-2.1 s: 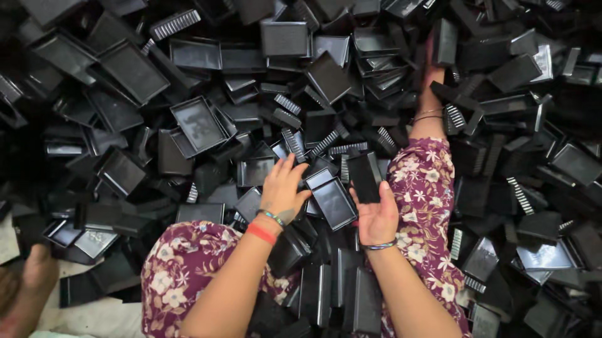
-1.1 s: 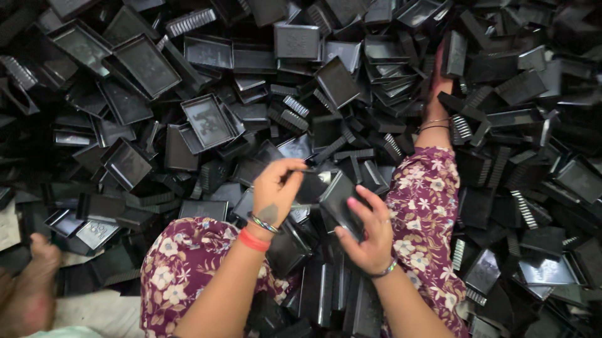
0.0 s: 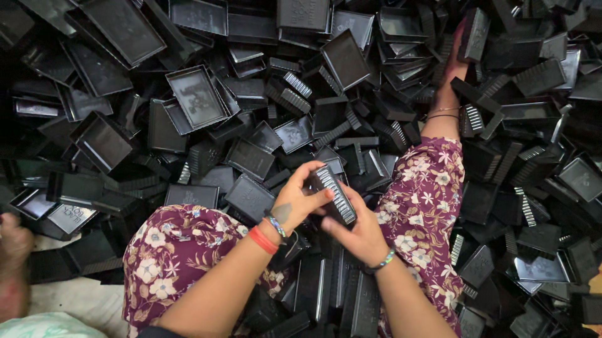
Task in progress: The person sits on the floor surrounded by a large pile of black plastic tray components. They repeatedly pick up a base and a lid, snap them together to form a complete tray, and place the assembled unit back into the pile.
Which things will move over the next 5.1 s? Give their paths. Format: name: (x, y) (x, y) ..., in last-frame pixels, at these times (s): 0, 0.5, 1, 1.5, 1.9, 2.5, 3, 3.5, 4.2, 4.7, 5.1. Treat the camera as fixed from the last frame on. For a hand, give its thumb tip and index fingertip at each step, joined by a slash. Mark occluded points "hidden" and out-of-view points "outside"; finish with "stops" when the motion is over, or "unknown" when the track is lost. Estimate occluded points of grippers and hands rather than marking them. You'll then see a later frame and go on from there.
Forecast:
black plastic tray half: (335, 195) (326, 243) (290, 293) stops
ribbed black tray half: hidden hidden hidden (271, 147) (252, 146) (290, 161) (306, 173) (309, 177) (294, 154) (298, 153) (298, 144)
black plastic tray half: hidden hidden (341, 184) (332, 169) (344, 164) (392, 99) hidden hidden hidden hidden hidden
black plastic tray half: hidden hidden hidden hidden hidden hidden (405, 20) (415, 14) (357, 109) (331, 140) (331, 140)
left hand: (334, 195)/(323, 165) (338, 201)/(331, 206) (323, 171)/(319, 150) (229, 129)/(251, 120) (211, 136)/(237, 122) (257, 143)/(283, 136) (278, 151)/(302, 145) (284, 154)/(309, 150) (263, 138)/(284, 128) (271, 132)/(285, 126) (310, 134)/(294, 113)
right hand: (330, 220)/(338, 186) (387, 182)/(368, 179) (363, 186)/(363, 184) (338, 191)/(346, 164) (351, 185)/(356, 170) (385, 104)/(394, 82) (390, 74)/(377, 31) (401, 59)/(384, 30) (383, 153)/(397, 112) (360, 170)/(368, 145) (355, 200)/(344, 176)

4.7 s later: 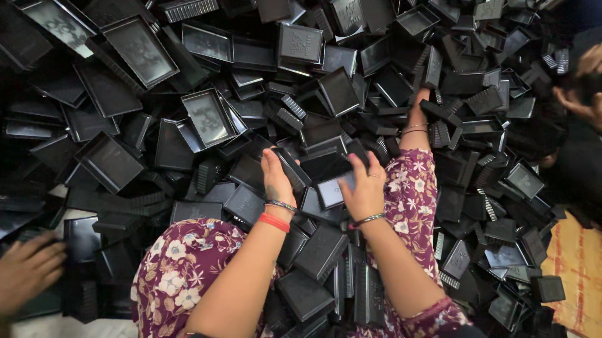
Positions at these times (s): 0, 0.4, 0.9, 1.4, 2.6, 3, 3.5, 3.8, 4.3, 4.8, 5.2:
ribbed black tray half: (292, 169) (296, 160) (308, 165) (318, 178) (332, 177) (331, 187) (323, 184) (323, 177) (292, 267) hidden hidden
black plastic tray half: (336, 191) (326, 195) (341, 171) (327, 182) (344, 169) (350, 167) (330, 187) (325, 184) hidden hidden hidden
black plastic tray half: hidden hidden hidden hidden hidden hidden hidden hidden (358, 158) (341, 175) (321, 176)
left hand: (265, 150)/(276, 145) (304, 151)/(286, 132) (311, 175)/(296, 140) (317, 185)/(306, 155) (329, 190)/(320, 155) (322, 188)/(313, 154) (317, 187)/(308, 160) (316, 177)/(304, 169) (311, 166)/(303, 154) (295, 163)/(305, 154) (308, 177)/(303, 155)
right hand: (348, 182)/(354, 159) (344, 211)/(333, 189) (361, 188)/(357, 169) (338, 198)/(334, 180) (362, 186)/(353, 162) (366, 184)/(359, 167) (333, 211)/(334, 175) (339, 193)/(337, 177) (375, 158)/(379, 153) (343, 175)/(357, 155) (334, 199)/(340, 177)

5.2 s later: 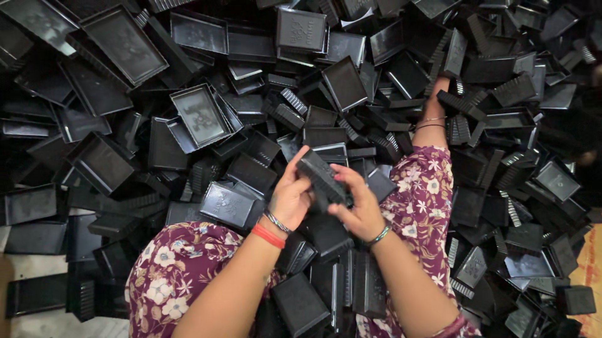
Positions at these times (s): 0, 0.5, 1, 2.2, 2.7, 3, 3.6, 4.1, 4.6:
ribbed black tray half: (317, 180) (322, 176) (318, 202) (290, 268) (290, 268) (290, 268) (290, 268) hidden hidden
ribbed black tray half: hidden hidden hidden (282, 171) (313, 184) (320, 180) (306, 224) (293, 278) (293, 278)
black plastic tray half: hidden hidden hidden (359, 154) (328, 176) (328, 175) hidden hidden hidden
black plastic tray half: hidden hidden hidden hidden hidden hidden hidden (359, 131) (331, 162)
left hand: (312, 175)/(308, 151) (315, 176)/(298, 146) (317, 176)/(305, 177) (277, 159)/(271, 137) (314, 174)/(315, 148) (318, 183)/(307, 149) (314, 186)/(309, 193) (319, 174)/(297, 140) (240, 154)/(253, 140)
right hand: (338, 199)/(345, 176) (335, 195)/(334, 166) (344, 193)/(333, 182) (369, 162)/(377, 150) (331, 194)/(341, 162) (335, 195)/(335, 167) (340, 191)/(328, 181) (345, 171)/(351, 162) (337, 168)/(339, 154)

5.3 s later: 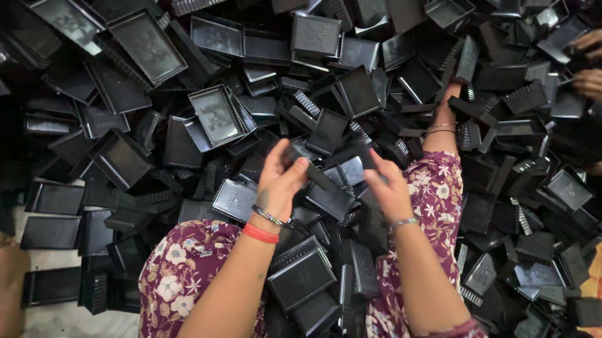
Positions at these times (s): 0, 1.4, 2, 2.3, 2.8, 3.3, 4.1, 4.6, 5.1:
ribbed black tray half: (309, 169) (300, 293) stops
ribbed black tray half: hidden (322, 167) (297, 166) (306, 161) (324, 165) (315, 188) (318, 198) (316, 201) (305, 196)
ribbed black tray half: hidden hidden hidden (366, 95) (366, 155) (335, 168) (326, 174) (328, 180) (379, 196)
left hand: (302, 163)/(289, 141) (333, 180)/(319, 146) (289, 152)/(286, 137) (306, 156)/(297, 142) (325, 169)/(316, 139) (338, 183)/(325, 154) (323, 192)/(317, 158) (320, 180)/(328, 171) (317, 187)/(308, 168)
right hand: (362, 178)/(368, 157) (354, 149)/(364, 137) (379, 94)/(385, 83) (354, 102)/(377, 71) (382, 164)/(381, 147) (336, 200)/(353, 158) (340, 200)/(338, 178) (334, 205)/(355, 171) (431, 164)/(403, 169)

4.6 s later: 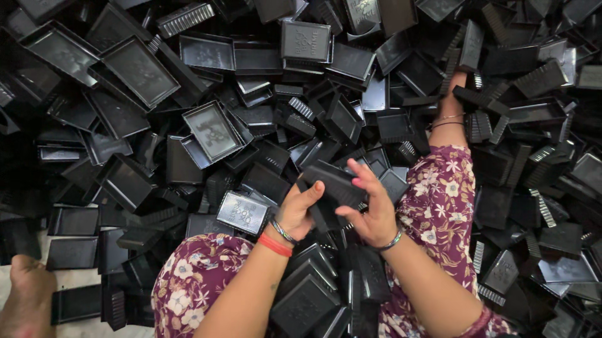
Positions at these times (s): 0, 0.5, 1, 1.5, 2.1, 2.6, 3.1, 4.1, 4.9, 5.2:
ribbed black tray half: (321, 207) (315, 200) (284, 183) (299, 180) (285, 176) (291, 181) (292, 185) (319, 182) (320, 174) (327, 189)
ribbed black tray half: (334, 183) (389, 194) (375, 284) (370, 271) hidden hidden hidden hidden hidden hidden
black plastic tray half: hidden hidden (351, 62) (351, 62) (354, 67) (366, 156) (357, 166) (333, 168) (334, 177) (330, 190)
left hand: (322, 186)/(331, 175) (321, 192)/(312, 172) (239, 167)/(255, 155) (273, 165)/(285, 158) (259, 152)/(277, 148) (265, 147)/(281, 146) (268, 161)/(277, 157) (313, 171)/(312, 153) (306, 180)/(298, 152) (310, 184)/(304, 162)
right hand: (338, 209)/(357, 174) (438, 160)/(410, 166) (382, 217)/(354, 243) (365, 152)/(363, 147) (354, 73)/(377, 63) (370, 164)/(382, 142) (361, 157)/(364, 151) (345, 175)/(347, 159) (339, 183)/(330, 169) (325, 204)/(322, 173)

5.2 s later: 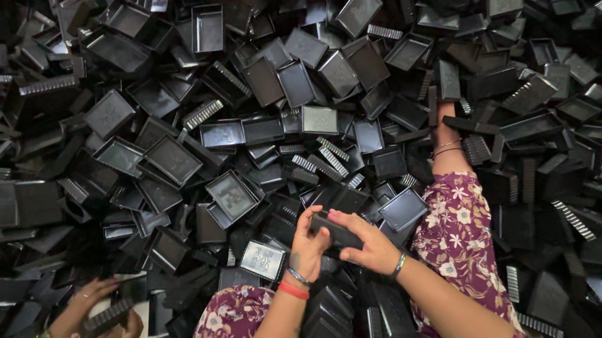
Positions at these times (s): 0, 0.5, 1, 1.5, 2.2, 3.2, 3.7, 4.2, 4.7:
ribbed black tray half: (334, 232) (332, 307) outside outside outside outside outside outside hidden
embossed black tray lid: hidden (346, 239) (345, 231) (303, 227) (327, 259) stops
black plastic tray half: hidden hidden hidden (365, 194) (369, 183) (346, 202) (333, 218) (390, 312) (409, 322)
ribbed black tray half: hidden hidden hidden hidden (331, 201) (328, 216) (323, 218) hidden hidden
ribbed black tray half: hidden hidden hidden hidden hidden hidden hidden (340, 226) (348, 214)
left hand: (325, 228)/(318, 208) (331, 254)/(338, 246) (332, 235)/(331, 210) (307, 230)/(311, 216) (332, 224)/(326, 217) (343, 229)/(321, 194) (343, 235)/(319, 196) (277, 216)/(270, 210) (312, 219)/(317, 218)
right hand: (341, 246)/(335, 217) (365, 221)/(362, 211) (363, 218)/(340, 226) (361, 221)/(365, 196) (374, 191)/(377, 185) (369, 212)/(353, 198) (347, 232)/(340, 209) (384, 240)/(357, 240) (345, 237)/(356, 189)

